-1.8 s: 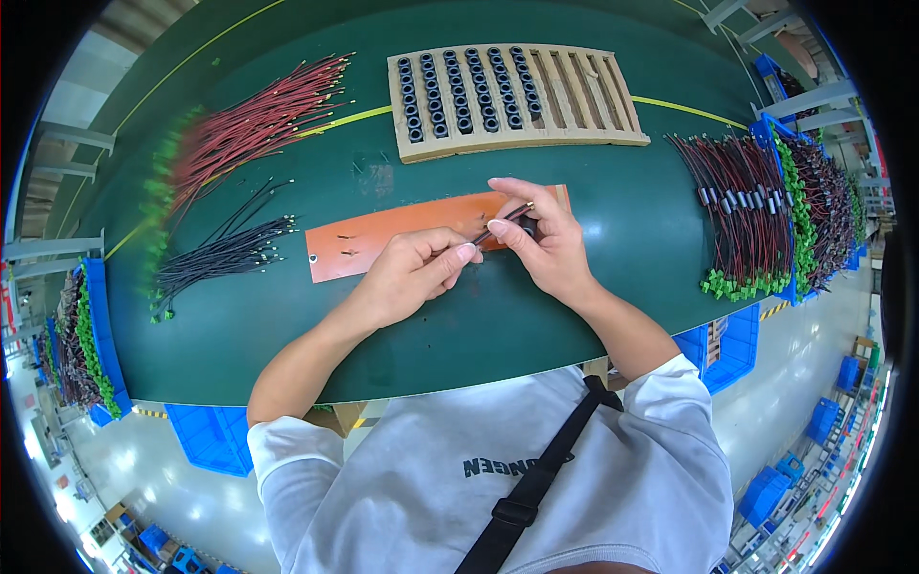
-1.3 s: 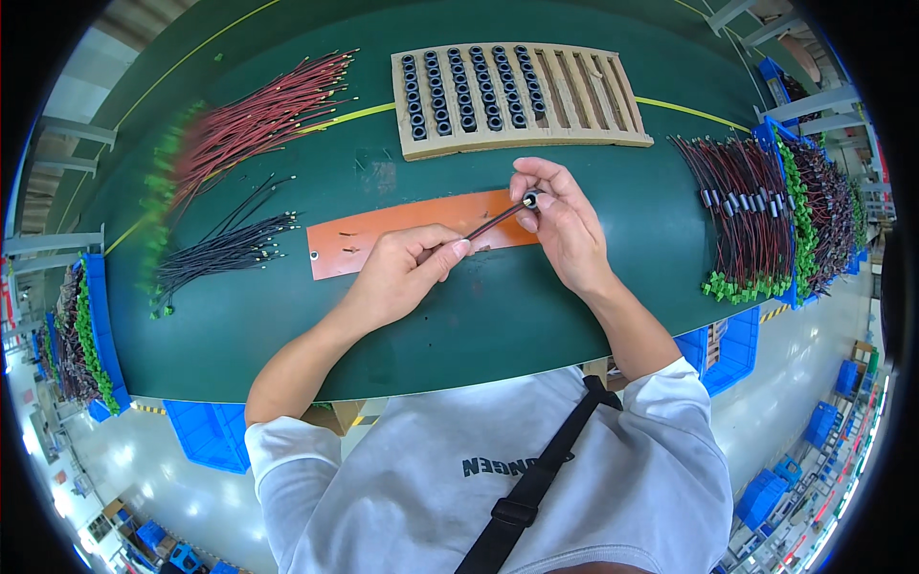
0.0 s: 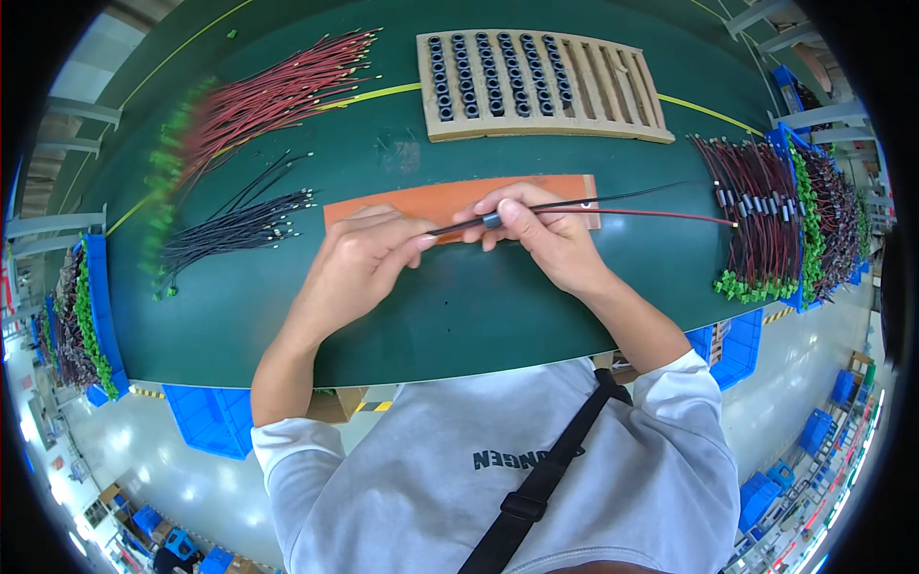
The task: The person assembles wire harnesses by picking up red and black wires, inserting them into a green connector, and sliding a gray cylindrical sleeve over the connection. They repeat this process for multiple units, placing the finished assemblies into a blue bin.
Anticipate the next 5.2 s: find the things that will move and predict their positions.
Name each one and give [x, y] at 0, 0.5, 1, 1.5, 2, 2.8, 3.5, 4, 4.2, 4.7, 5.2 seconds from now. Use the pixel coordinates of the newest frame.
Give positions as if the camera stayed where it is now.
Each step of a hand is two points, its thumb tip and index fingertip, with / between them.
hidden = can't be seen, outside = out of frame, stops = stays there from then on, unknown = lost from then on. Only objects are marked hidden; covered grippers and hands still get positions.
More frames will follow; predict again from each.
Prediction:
red and black wire pair with green connectors: [517, 214] [475, 204] [472, 202] [477, 199] [477, 197] [480, 202] [472, 196] [417, 222] [404, 209] [409, 176] [409, 156]
gray cylindrical sleeve: [491, 220] [438, 211] [436, 209] [435, 206] [435, 205] [441, 209] [436, 221] [432, 226] [431, 228] [427, 232] [430, 221]
left hand: [425, 240]/[433, 231] [350, 234]/[355, 206] [347, 220]/[337, 181] [354, 227]/[349, 196] [348, 229]/[346, 211] [351, 233]/[356, 221] [358, 231]/[369, 201] [390, 227]/[411, 189] [319, 182]/[334, 151] [318, 221]/[317, 213] [380, 222]/[371, 214]
right hand: [505, 205]/[472, 210] [452, 196]/[428, 200] [449, 197]/[427, 198] [448, 194]/[424, 197] [449, 189]/[426, 193] [437, 215]/[419, 205] [419, 234]/[414, 210] [414, 240]/[416, 234] [418, 234]/[423, 239] [422, 210]/[425, 223] [427, 191]/[430, 212]

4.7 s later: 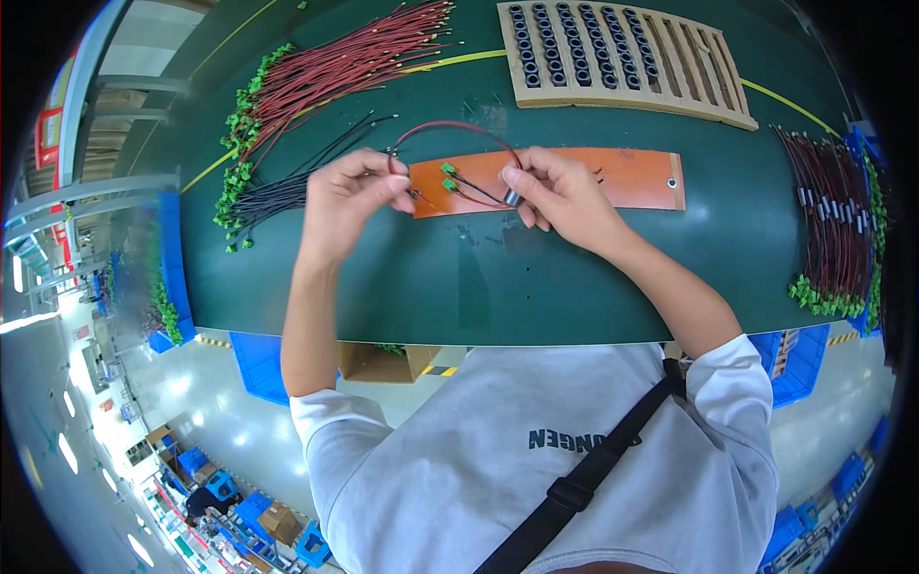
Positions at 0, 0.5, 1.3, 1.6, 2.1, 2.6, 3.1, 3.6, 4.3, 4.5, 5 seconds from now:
red and black wire pair with green connectors: [495, 139] [495, 119] [487, 133] [485, 133] [492, 137] [505, 182] [538, 199] [538, 205] stops
gray cylindrical sleeve: [513, 197] [516, 185] [514, 183] [514, 182] [505, 193] [523, 174] hidden hidden hidden hidden hidden
left hand: [402, 179]/[401, 171] [465, 182]/[456, 174] [474, 210]/[460, 209] [476, 207]/[465, 208] [501, 204]/[489, 199] [518, 196]/[512, 163] [558, 173]/[565, 177] [560, 178]/[569, 190] [562, 179]/[569, 191] [561, 180]/[568, 192] [557, 174]/[565, 185]
right hand: [507, 174]/[511, 187] [514, 155]/[516, 177] [511, 153]/[515, 173] [514, 152]/[516, 174] [512, 171]/[506, 172] [554, 176]/[554, 166] [599, 174]/[592, 162] [582, 179]/[578, 173] [576, 172]/[580, 180] [579, 166]/[581, 180] [582, 165]/[584, 179]

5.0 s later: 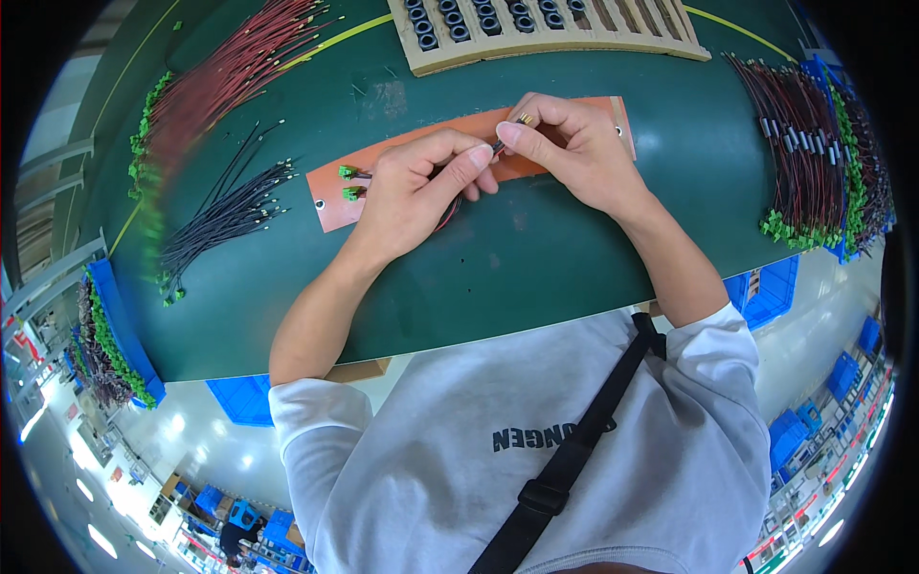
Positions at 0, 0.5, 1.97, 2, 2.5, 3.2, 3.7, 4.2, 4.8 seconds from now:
red and black wire pair with green connectors: [457, 189] [458, 164] [495, 146] [496, 146] [496, 144] [577, 118] [507, 154] [516, 135] [517, 139]
gray cylindrical sleeve: hidden [457, 157] [500, 144] [501, 144] [503, 143] [500, 149] [499, 153] [495, 139] [493, 143]
left hand: [475, 147]/[488, 156] [435, 179]/[432, 168] [498, 150]/[495, 131] [498, 150]/[498, 129] [514, 148]/[524, 101] [574, 129]/[571, 133] [570, 130]/[563, 133] [491, 158]/[501, 124] [497, 157]/[507, 126]
right hand: [504, 130]/[510, 144] [529, 126]/[541, 121] [580, 127]/[594, 131] [582, 128]/[597, 132] [598, 121]/[613, 137] [592, 117]/[600, 121] [594, 116]/[605, 128] [598, 106]/[609, 123] [594, 106]/[607, 117]

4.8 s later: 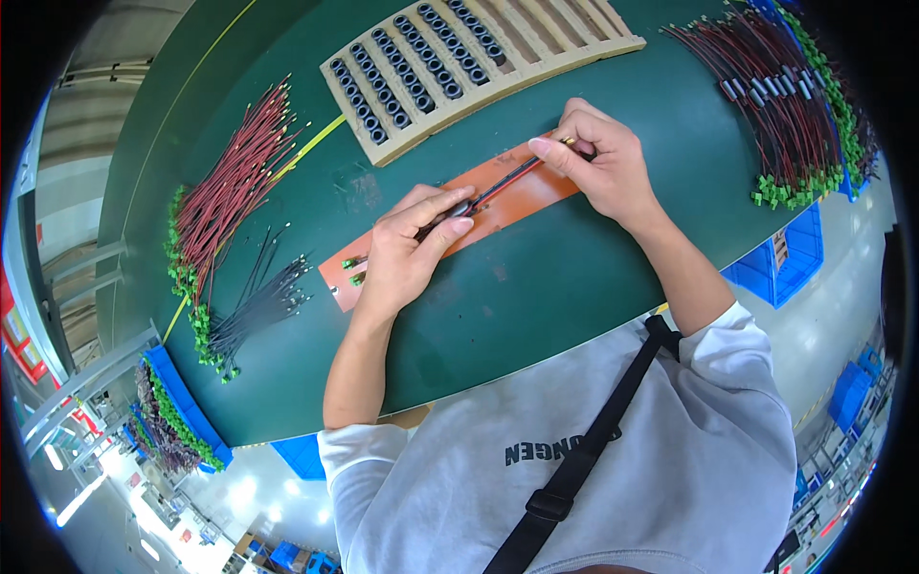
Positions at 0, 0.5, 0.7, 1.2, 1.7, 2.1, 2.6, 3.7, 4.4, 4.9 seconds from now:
right hand: [535, 149]/[554, 152] [539, 142]/[561, 160] [540, 138]/[560, 160] [542, 136]/[561, 161] [541, 136]/[562, 161] [541, 137]/[564, 162] [534, 147]/[547, 153] [537, 154]/[541, 163] [584, 111]/[564, 123] [534, 116]/[515, 144]

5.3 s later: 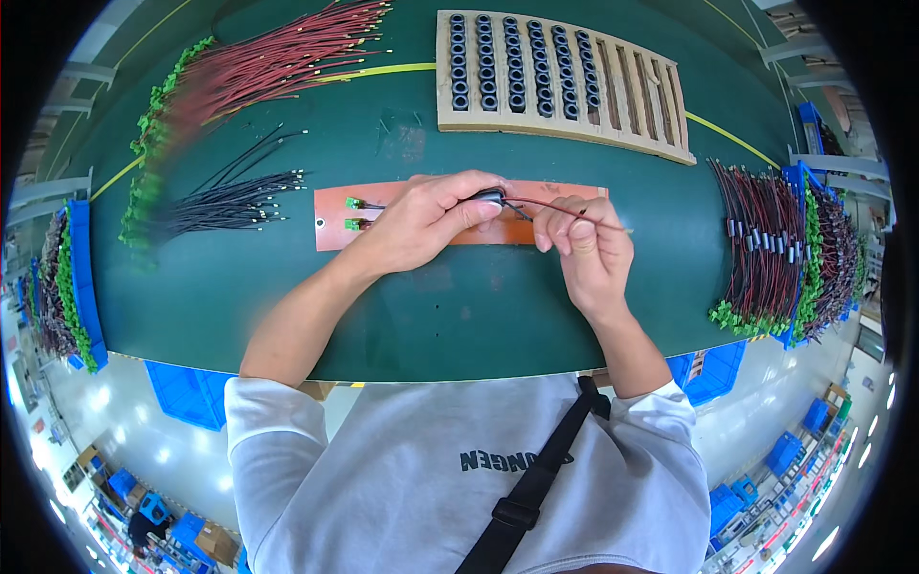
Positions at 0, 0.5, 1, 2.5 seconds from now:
red and black wire pair with green connectors: [505, 199] [487, 205] [510, 204] [509, 197]
left hand: [491, 206]/[505, 189] [498, 222]/[512, 188] [498, 225]/[516, 192] [488, 212]/[482, 200]
right hand: [576, 225]/[562, 233] [600, 173]/[591, 150] [602, 178]/[565, 180] [616, 178]/[568, 179]

